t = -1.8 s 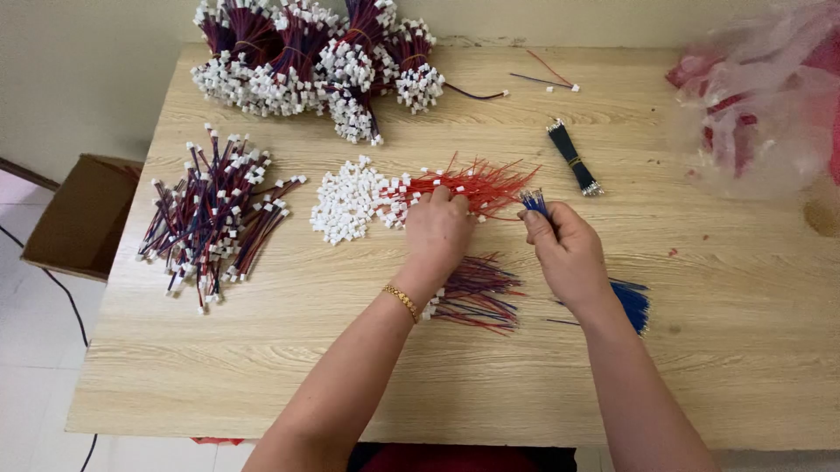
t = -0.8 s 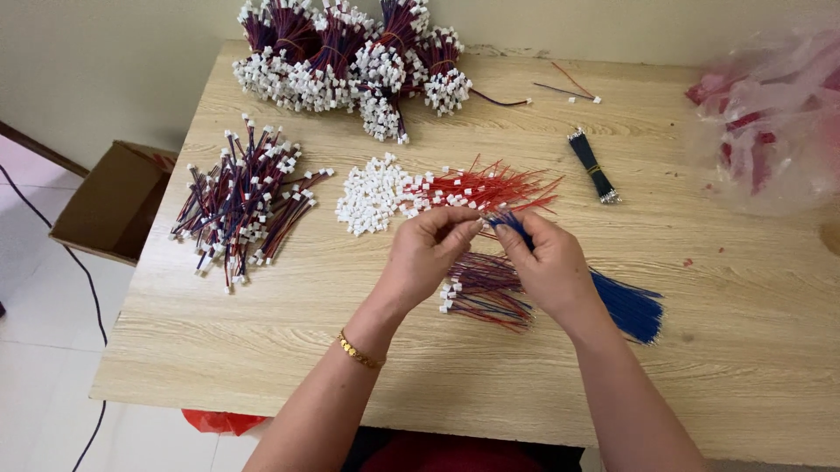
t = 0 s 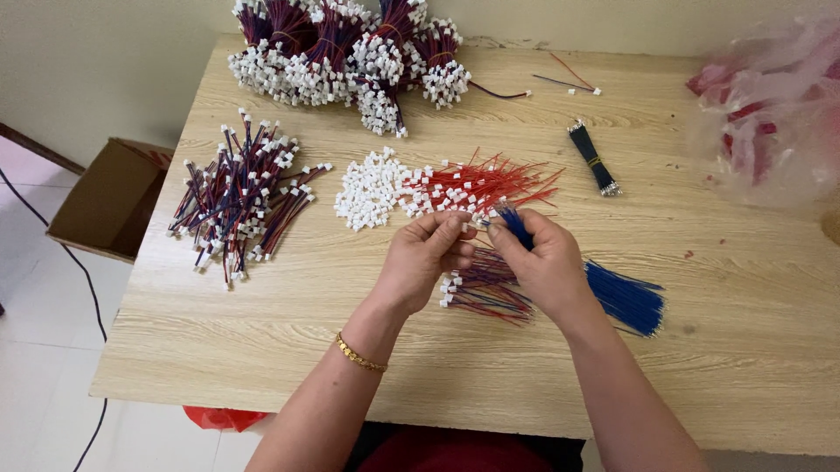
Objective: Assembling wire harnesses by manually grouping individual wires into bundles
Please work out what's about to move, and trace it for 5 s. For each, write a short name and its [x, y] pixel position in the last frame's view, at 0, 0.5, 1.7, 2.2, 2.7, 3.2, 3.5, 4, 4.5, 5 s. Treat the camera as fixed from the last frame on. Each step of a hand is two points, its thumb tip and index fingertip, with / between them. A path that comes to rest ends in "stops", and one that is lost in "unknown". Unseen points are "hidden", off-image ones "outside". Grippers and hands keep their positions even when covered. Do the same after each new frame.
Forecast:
bunch of blue wires: [513, 224] [505, 229] [507, 234] [496, 241] [495, 244] [493, 233] [485, 239] [509, 233] [513, 230] [497, 235]
red wire with white connector: [475, 228] [473, 233] [478, 236] [474, 238] [463, 247] [469, 241] [471, 238] [477, 237] [476, 236] [464, 237]
left hand: [458, 218]/[469, 219] [467, 236]/[471, 236] [463, 228]/[472, 230] [464, 234]/[469, 237] [438, 241]/[442, 247] [455, 240]/[462, 236] [466, 234]/[470, 234] [464, 235]/[470, 245] [457, 238]/[475, 233] [445, 222]/[464, 232]
right hand: [492, 228]/[495, 230] [486, 231]/[485, 229] [490, 244]/[497, 242] [476, 250]/[484, 248] [482, 252]/[486, 253] [485, 238]/[481, 256] [479, 244]/[477, 254] [484, 243]/[484, 229] [493, 232]/[494, 234] [479, 241]/[483, 236]

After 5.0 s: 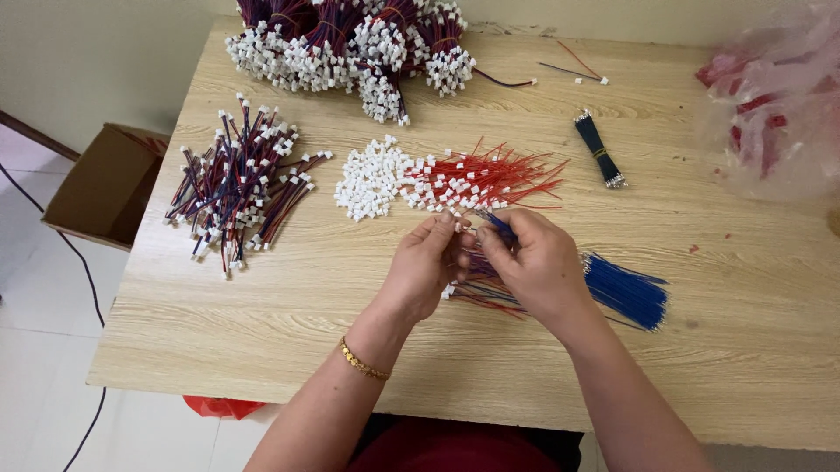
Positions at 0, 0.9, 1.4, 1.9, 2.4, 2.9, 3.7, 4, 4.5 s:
bunch of blue wires: [501, 227] [488, 234] [590, 190] [567, 201] [551, 208] [543, 207] [508, 229] stops
small pile of red-and-blue wire harnesses: [482, 281] [482, 281] [482, 281] [483, 283] [457, 307] stops
left hand: [448, 212]/[467, 224] [454, 220]/[469, 231] [460, 239]/[457, 242] [490, 302]/[490, 259] [456, 207]/[451, 195] [458, 194]/[455, 189] [459, 234]/[466, 220] stops
right hand: [482, 233]/[487, 228] [470, 235]/[480, 233] [574, 185]/[556, 198] [561, 205]/[555, 208] [542, 212]/[541, 216] [523, 207]/[524, 208] [482, 236]/[488, 234] stops

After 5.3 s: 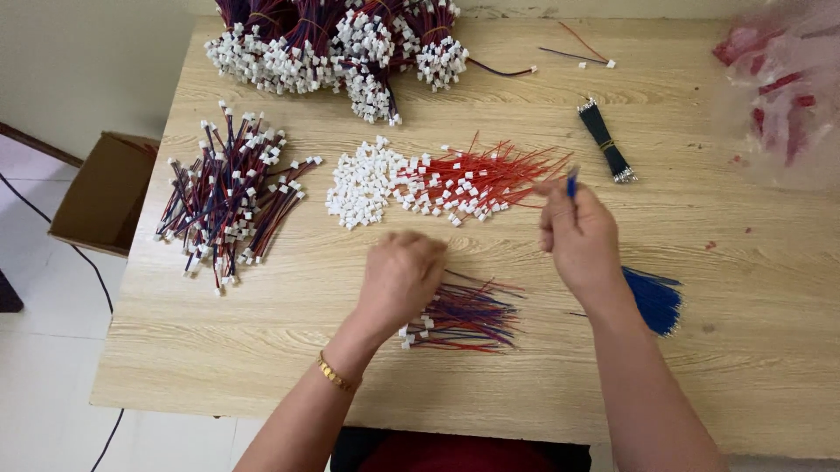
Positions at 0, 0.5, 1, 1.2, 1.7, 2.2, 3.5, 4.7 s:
bunch of blue wires: [572, 187] [546, 201] [530, 225] [513, 236] [499, 242] [493, 238] [510, 193] [507, 241]
red wire with white connector: hidden hidden [467, 203] [466, 230] [465, 245] [468, 248] hidden hidden
red wire with white connector: hidden hidden hidden hidden hidden hidden [432, 164] [473, 243]
left hand: [440, 259]/[447, 251] [450, 186]/[445, 185] [447, 201]/[450, 195] [453, 238]/[458, 222] [448, 244]/[456, 231] [449, 247]/[456, 236] [419, 169]/[421, 165] [455, 241]/[463, 229]
right hand: [559, 189]/[540, 194] [535, 201]/[531, 214] [501, 229]/[505, 225] [484, 241]/[489, 237] [478, 251]/[478, 248] [478, 248]/[484, 246] [507, 195]/[507, 217] [484, 248]/[484, 243]

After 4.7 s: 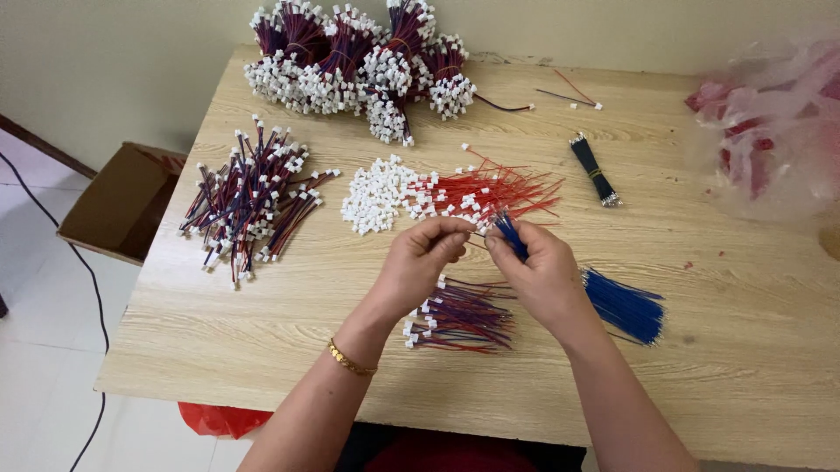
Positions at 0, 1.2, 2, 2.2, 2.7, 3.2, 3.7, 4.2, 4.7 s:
bunch of blue wires: [511, 235] [501, 231] [487, 240] [481, 242] [525, 208] [541, 196] [511, 200] [495, 233] [506, 238]
red wire with white connector: [478, 244] [472, 236] [469, 240] [464, 243] [480, 273] [480, 273] [480, 273] hidden hidden
red wire with white connector: [483, 157] [483, 157] [483, 157] [483, 157] [483, 157] [479, 151] [481, 166] [472, 229] [480, 239]
left hand: [464, 236]/[471, 227] [457, 234]/[465, 221] [462, 240]/[467, 230] [458, 248]/[462, 241] [433, 185]/[434, 179] [462, 147]/[464, 150] [466, 183]/[469, 176] [470, 230]/[472, 226] [469, 236]/[475, 234]
right hand: [490, 240]/[490, 237] [486, 236]/[492, 239] [474, 242]/[481, 243] [471, 246]/[474, 248] [523, 210]/[516, 221] [539, 200]/[533, 212] [507, 204]/[507, 216] [481, 237]/[478, 238] [486, 236]/[485, 237]

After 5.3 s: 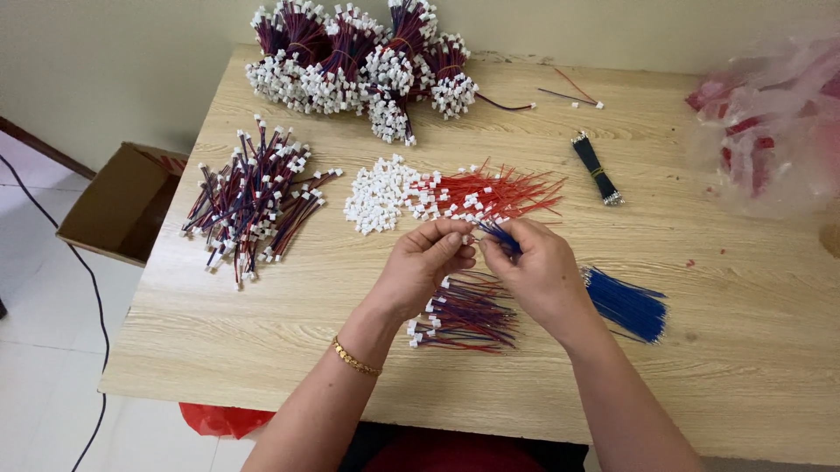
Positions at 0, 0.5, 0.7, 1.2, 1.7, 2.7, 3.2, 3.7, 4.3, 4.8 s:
bunch of blue wires: [501, 237] [503, 237] [501, 237] [537, 217] [543, 206] [508, 225] [515, 244] [500, 244] stops
red wire with white connector: [475, 241] [479, 240] [480, 241] [490, 268] hidden hidden hidden hidden hidden hidden
red wire with white connector: hidden hidden hidden hidden hidden [489, 221] [482, 242] stops
left hand: [458, 237]/[470, 229] [459, 235]/[471, 228] [462, 237]/[472, 228] [452, 264]/[457, 259] [464, 175]/[459, 168] [487, 232]/[489, 213] [469, 247]/[475, 233] [462, 245]/[464, 219] stops
right hand: [485, 245]/[489, 240] [484, 249]/[490, 244] [483, 244]/[492, 244] [523, 218]/[513, 228] [542, 212]/[532, 220] [501, 230]/[498, 238] [492, 247]/[492, 243] [487, 246]/[491, 241] [486, 253]/[492, 246] [489, 247]/[499, 247]

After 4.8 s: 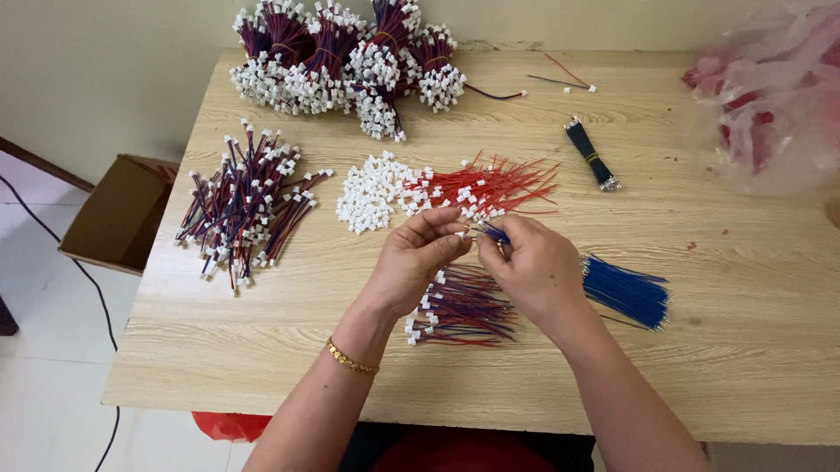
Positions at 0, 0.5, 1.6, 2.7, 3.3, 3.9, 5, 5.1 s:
bunch of blue wires: [495, 235] [486, 241] [530, 198] [509, 236] [500, 237] [487, 250] [503, 221] [498, 228]
red wire with white connector: hidden hidden [486, 162] [471, 239] [470, 240] [470, 251] hidden hidden
left hand: [460, 239]/[459, 214] [463, 245]/[461, 219] [470, 166]/[473, 156] [454, 237]/[466, 222] [449, 238]/[461, 229] [459, 252]/[469, 243] [458, 228]/[465, 215] [462, 241]/[468, 227]
right hand: [479, 239]/[490, 238] [468, 243]/[474, 243] [521, 198]/[517, 205] [483, 239]/[490, 235] [479, 244]/[483, 241] [471, 256]/[478, 252] [494, 225]/[491, 229] [488, 235]/[484, 235]

